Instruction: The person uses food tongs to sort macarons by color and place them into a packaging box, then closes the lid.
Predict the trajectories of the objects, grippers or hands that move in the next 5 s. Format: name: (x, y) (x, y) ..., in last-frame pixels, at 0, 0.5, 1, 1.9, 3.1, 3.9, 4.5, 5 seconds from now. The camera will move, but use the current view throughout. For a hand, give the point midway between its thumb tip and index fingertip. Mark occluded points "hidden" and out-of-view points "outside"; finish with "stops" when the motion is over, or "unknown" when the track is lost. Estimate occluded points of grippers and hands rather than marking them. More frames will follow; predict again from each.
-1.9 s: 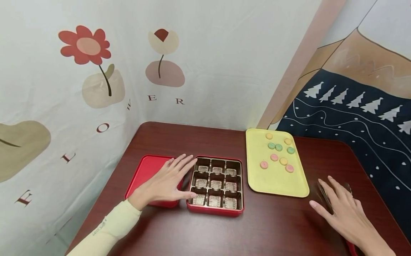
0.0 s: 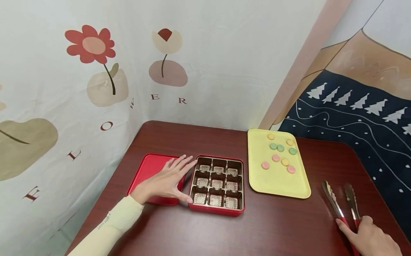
metal tongs with red handles: (344, 210) (343, 205) (326, 193) (292, 182) (283, 182) (283, 182) (284, 182) (274, 190)
pink macaron: (265, 165) (265, 165) (265, 165) (265, 165) (265, 165) (264, 166) (265, 166) (250, 171)

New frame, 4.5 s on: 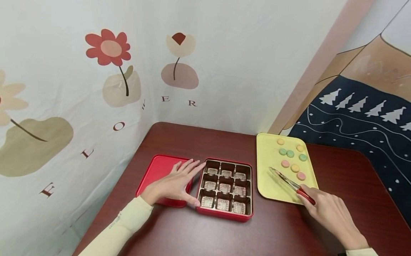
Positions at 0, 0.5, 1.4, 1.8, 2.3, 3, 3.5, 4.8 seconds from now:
metal tongs with red handles: (297, 188) (286, 193) (268, 213) (264, 216) (264, 218) (270, 213) (307, 197) (325, 197)
pink macaron: (274, 171) (259, 175) (242, 198) (238, 202) (239, 207) (241, 210) stops
right hand: (294, 195) (284, 200) (266, 220) (264, 223) (262, 224) (270, 219) (303, 201) (322, 201)

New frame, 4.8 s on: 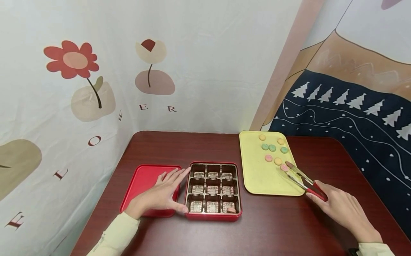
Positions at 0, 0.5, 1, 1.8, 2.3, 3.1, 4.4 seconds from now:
metal tongs with red handles: (308, 186) (306, 185) (305, 187) (305, 189) (290, 187) (265, 193) (238, 209)
pink macaron: (284, 168) (284, 168) (285, 169) (285, 171) (267, 170) (239, 181) (210, 202)
right hand: (306, 190) (303, 191) (303, 192) (301, 194) (290, 194) (264, 199) (236, 213)

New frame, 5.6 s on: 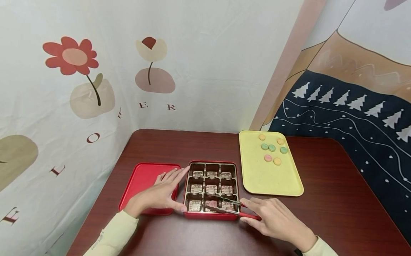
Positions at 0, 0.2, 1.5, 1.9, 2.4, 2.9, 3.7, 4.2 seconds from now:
metal tongs with red handles: (237, 208) (238, 209) (269, 183) (279, 177) (285, 175) (286, 175) (285, 174) (283, 175)
right hand: (236, 213) (237, 214) (266, 186) (277, 179) (284, 176) (284, 177) (282, 177) (280, 178)

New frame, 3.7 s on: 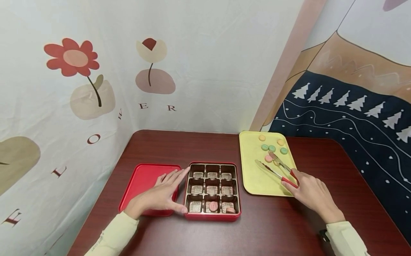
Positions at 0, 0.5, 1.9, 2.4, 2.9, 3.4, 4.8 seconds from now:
metal tongs with red handles: (285, 174) (283, 176) (283, 177) (281, 176) (275, 175) (258, 183) (224, 205)
pink macaron: (268, 159) (267, 160) (265, 162) (264, 163) (254, 160) (234, 168) (200, 197)
right hand: (283, 177) (281, 179) (281, 181) (279, 183) (273, 182) (257, 190) (221, 209)

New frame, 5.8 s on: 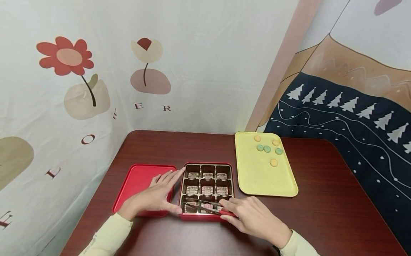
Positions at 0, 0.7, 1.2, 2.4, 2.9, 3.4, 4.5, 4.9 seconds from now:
metal tongs with red handles: (215, 208) (218, 207) (224, 204) (275, 172) (285, 172) (290, 174) (292, 175) (292, 176)
right hand: (215, 213) (216, 211) (222, 207) (272, 175) (282, 174) (287, 176) (291, 179) (291, 180)

